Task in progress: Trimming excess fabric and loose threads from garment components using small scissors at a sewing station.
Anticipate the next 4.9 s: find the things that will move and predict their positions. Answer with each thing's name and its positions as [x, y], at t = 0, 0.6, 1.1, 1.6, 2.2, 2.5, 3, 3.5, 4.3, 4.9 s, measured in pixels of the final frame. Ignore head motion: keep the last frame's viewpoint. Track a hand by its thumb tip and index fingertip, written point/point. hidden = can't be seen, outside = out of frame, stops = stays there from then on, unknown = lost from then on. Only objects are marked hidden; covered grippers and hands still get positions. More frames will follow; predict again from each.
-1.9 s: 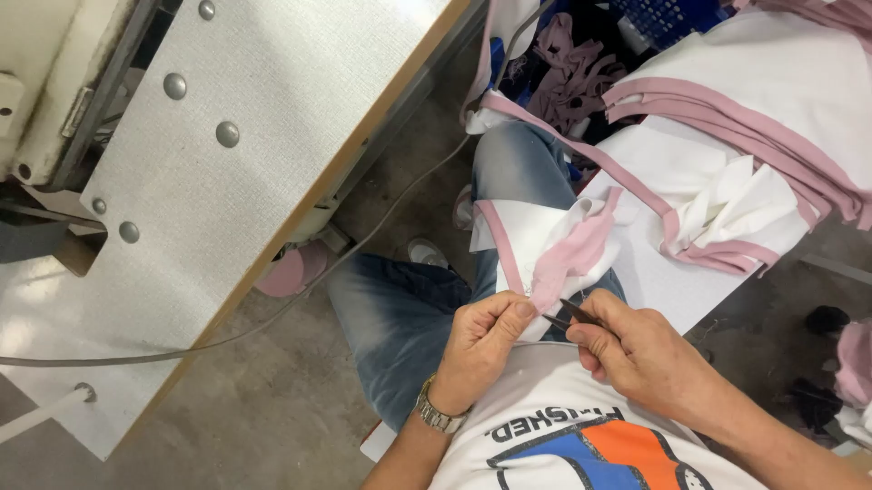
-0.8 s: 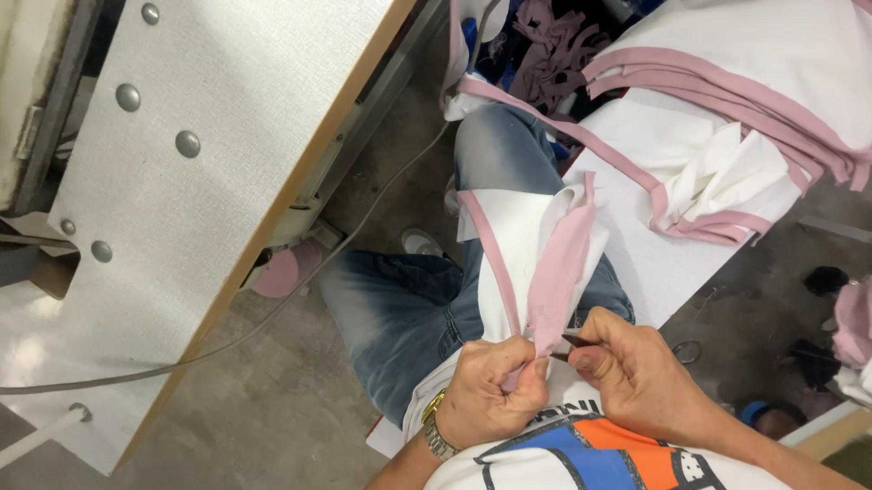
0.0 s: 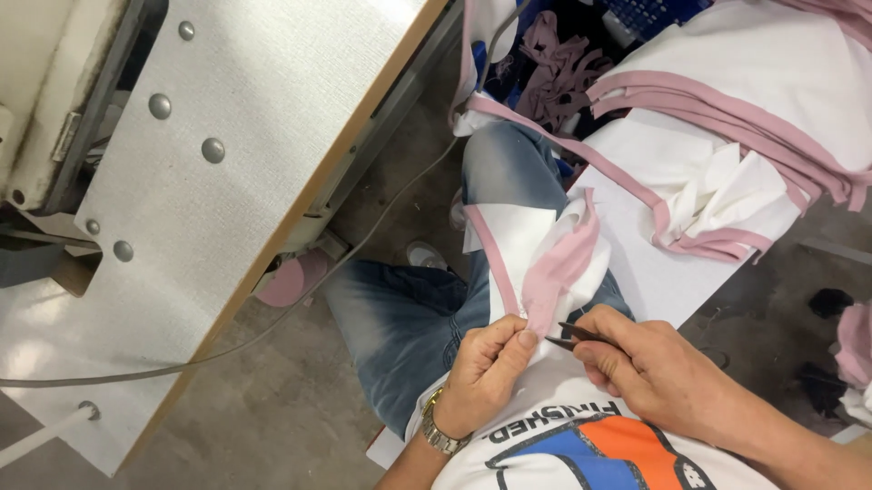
small black scissors with green-wrapped handle: [583, 342] [590, 354] [716, 337] [707, 256] [656, 336] [641, 285] [652, 273] [726, 326] [628, 254] [723, 253]
white fabric panel: [534, 259] [536, 262] [536, 271] [538, 220] [528, 206] [531, 210] [540, 215] [523, 216] [508, 222] [609, 269]
pink binding strip: [556, 272] [560, 283] [557, 285] [559, 239] [546, 241] [536, 241] [549, 235] [546, 234] [523, 229] [463, 221]
left hand: [531, 334]/[525, 364] [555, 365]/[531, 386] [532, 366]/[503, 373] [504, 233]/[491, 222] [511, 221]/[530, 236] [540, 245]/[543, 235] [570, 254]/[538, 199] [548, 261]/[556, 243] [487, 268]/[485, 240] [440, 215]/[445, 224]
right hand: [584, 346]/[585, 361] [582, 357]/[593, 369] [651, 369]/[637, 341] [624, 264]/[591, 248] [561, 343]/[557, 327] [577, 268]/[572, 255] [594, 266]/[595, 271] [689, 288]/[686, 311] [550, 260]/[552, 200] [658, 260]/[689, 279]

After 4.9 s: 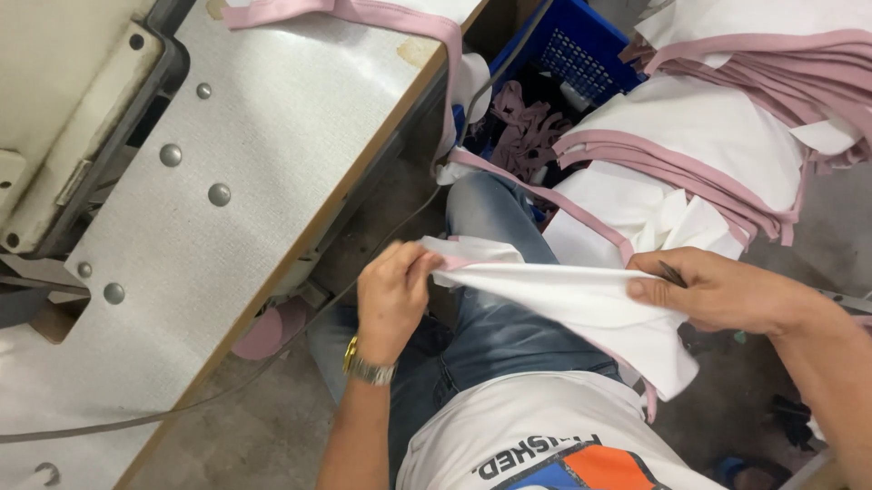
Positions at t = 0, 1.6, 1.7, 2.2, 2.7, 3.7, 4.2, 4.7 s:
small black scissors with green-wrapped handle: [681, 282] hidden [746, 321] [696, 255] [690, 284] [680, 330] [666, 290] hidden
white fabric panel: [586, 299] [747, 329] [643, 312] [519, 261] [505, 254] [551, 305] [519, 308] [519, 308]
pink binding strip: [452, 260] [445, 243] [511, 237] [500, 240] [549, 219] [481, 242] [434, 270] [510, 189]
white fabric panel with pink trim: hidden [450, 284] [490, 278] hidden hidden [419, 252] [355, 290] [392, 308]
left hand: [431, 254]/[436, 263] [565, 312]/[535, 235] [587, 314]/[606, 268] [466, 275]/[473, 278] [439, 272]/[441, 267] [451, 309]/[466, 303] [408, 320]/[428, 293] [391, 348]/[381, 345]
right hand: [628, 290]/[656, 306] [775, 321]/[717, 284] [662, 329]/[675, 331] [650, 276]/[657, 292] unknown

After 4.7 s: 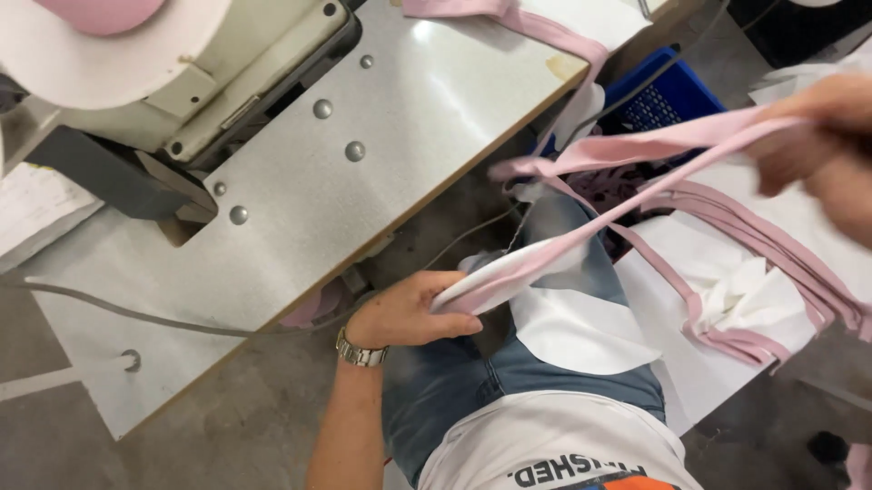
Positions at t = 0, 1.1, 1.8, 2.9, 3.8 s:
small black scissors with green-wrapped handle: hidden [600, 209] [687, 166] [567, 286] [536, 327]
pink binding strip: [640, 197] [522, 245] [530, 210] [462, 306] [490, 310]
white fabric panel with pink trim: [484, 286] [507, 280] [415, 332] [475, 325] [489, 340]
left hand: [478, 321]/[467, 316] [503, 293]/[503, 282] [413, 325]/[420, 329] [467, 312]/[469, 308] [478, 314]/[487, 317]
right hand: [734, 129]/[710, 146] [544, 245]/[575, 247] [633, 144]/[617, 146] [550, 262]/[527, 267] [537, 331]/[541, 356]

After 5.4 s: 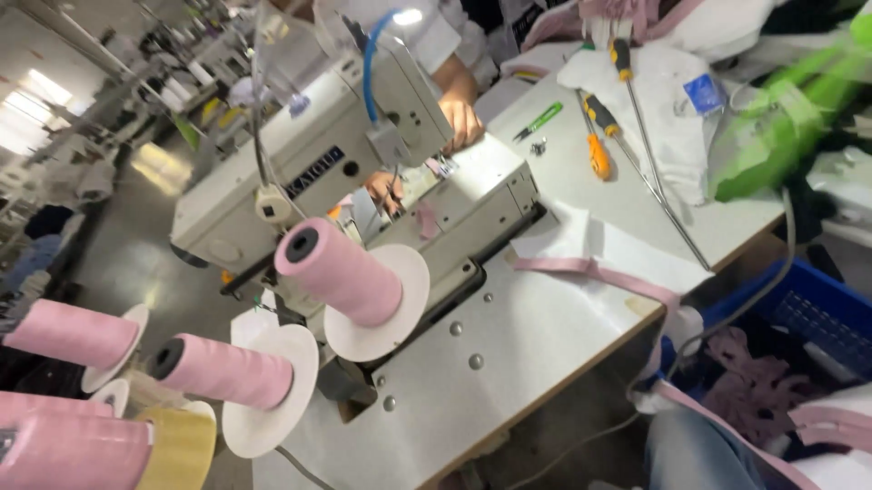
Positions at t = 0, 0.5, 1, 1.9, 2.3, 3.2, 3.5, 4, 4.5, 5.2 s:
pink binding strip: hidden hidden hidden outside outside outside outside outside [619, 483] [548, 477]
white fabric panel with pink trim: hidden hidden hidden outside outside outside outside outside [600, 481] [547, 439]

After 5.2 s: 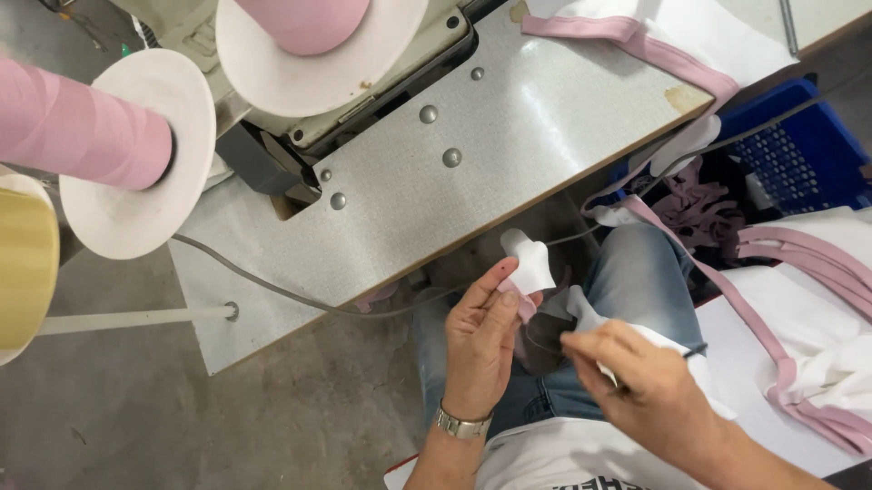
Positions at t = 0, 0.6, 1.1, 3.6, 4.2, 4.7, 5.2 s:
small black scissors with green-wrapped handle: [640, 369] [628, 336] [659, 345] [677, 322] [791, 384] hidden hidden
pink binding strip: [522, 302] [549, 312] [565, 320] [567, 317] [539, 351] [434, 378] [457, 382]
white fabric panel with pink trim: [527, 264] [565, 280] [573, 285] [585, 295] [555, 352] [471, 366] [480, 372]
left hand: [511, 295]/[513, 263] [547, 318]/[541, 275] [557, 314]/[554, 278] [561, 341]/[555, 314] [535, 376]/[539, 376] [396, 417]/[400, 418] [440, 439]/[440, 434]
right hand: [575, 359]/[565, 340] [579, 326]/[579, 329] [624, 310]/[623, 325] [620, 295]/[605, 318] [816, 332]/[777, 327] unknown

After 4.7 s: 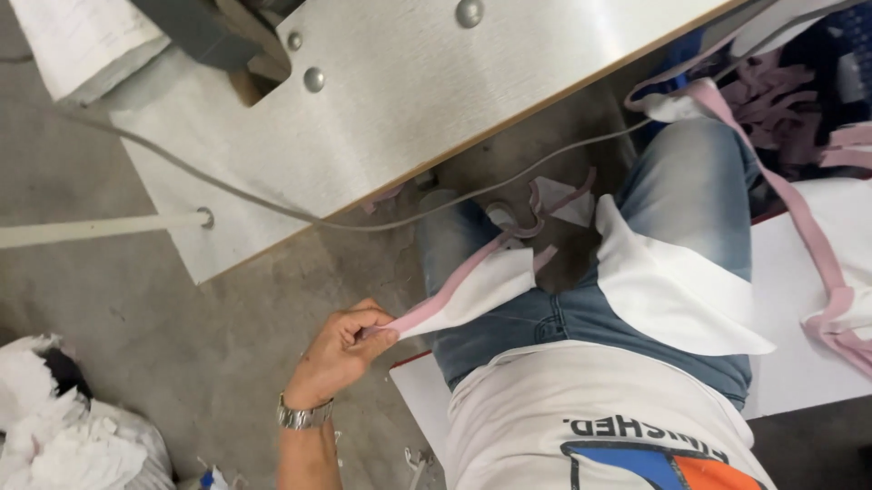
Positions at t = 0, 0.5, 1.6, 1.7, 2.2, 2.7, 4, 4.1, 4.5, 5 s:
small black scissors with green-wrapped handle: hidden hidden [566, 324] [560, 330] [561, 313] [590, 310] [643, 285] stops
pink binding strip: [439, 297] [463, 299] [480, 294] [489, 273] [520, 276] [543, 269] [604, 241] stops
white fabric panel with pink trim: [480, 286] [489, 290] [505, 282] [520, 260] [495, 253] [513, 256] [568, 214] [572, 212] [566, 217] [564, 217]
left hand: [397, 335]/[402, 336] [443, 356]/[444, 350] [472, 319]/[471, 314] [484, 311]/[474, 314] [469, 325]/[487, 314] [502, 306]/[526, 304] [564, 251]/[573, 244] [576, 256]/[586, 247] [573, 248]/[580, 251] [554, 251]/[557, 246]

